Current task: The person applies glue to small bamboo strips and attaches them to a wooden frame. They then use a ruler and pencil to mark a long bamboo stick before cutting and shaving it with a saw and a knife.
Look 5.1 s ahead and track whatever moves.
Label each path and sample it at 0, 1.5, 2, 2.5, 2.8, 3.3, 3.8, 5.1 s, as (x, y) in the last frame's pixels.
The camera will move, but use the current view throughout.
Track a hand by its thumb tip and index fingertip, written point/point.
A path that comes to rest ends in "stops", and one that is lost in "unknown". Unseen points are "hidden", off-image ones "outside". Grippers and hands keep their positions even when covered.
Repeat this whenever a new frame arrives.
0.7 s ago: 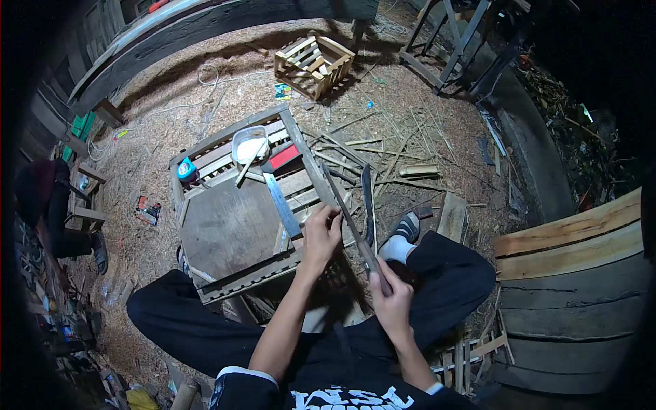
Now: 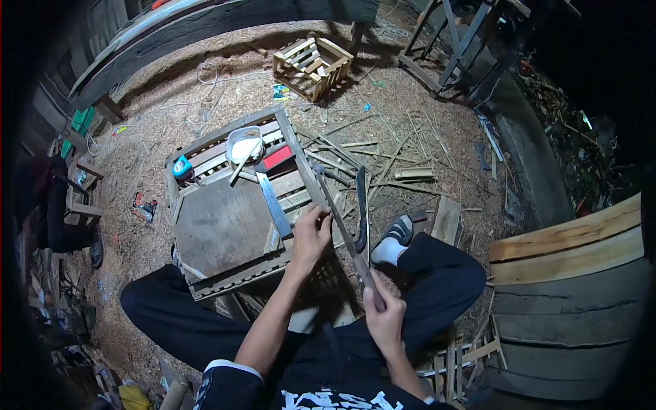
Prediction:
narrow hand saw with brown handle: (348, 243) (344, 231) (351, 240) (352, 237) (372, 222) (345, 220) (345, 228) (350, 233)
long thin bamboo stick: hidden hidden hidden (272, 301) (335, 200) hidden hidden hidden
right hand: (366, 285)/(373, 266) (357, 264)/(364, 250) (367, 280)/(374, 263) (370, 276)/(376, 261) (383, 273)/(394, 258) (361, 257)/(368, 242) (359, 263)/(365, 248) (364, 264)/(371, 249)

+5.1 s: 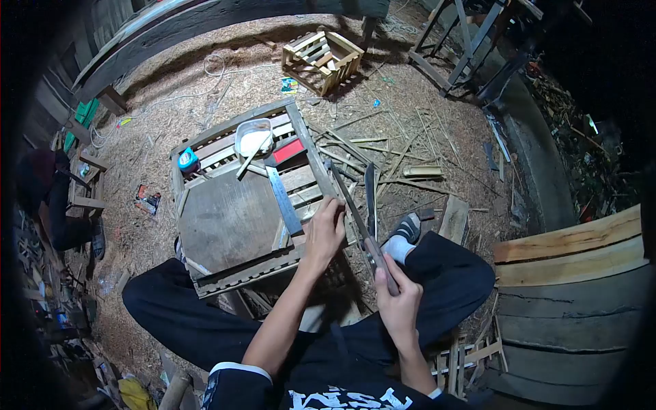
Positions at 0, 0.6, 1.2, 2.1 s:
narrow hand saw with brown handle: (364, 232) (362, 226) (364, 214) (353, 210)
right hand: (378, 264)/(384, 249) (381, 265)/(387, 250) (381, 252)/(385, 239) (368, 244)/(372, 231)

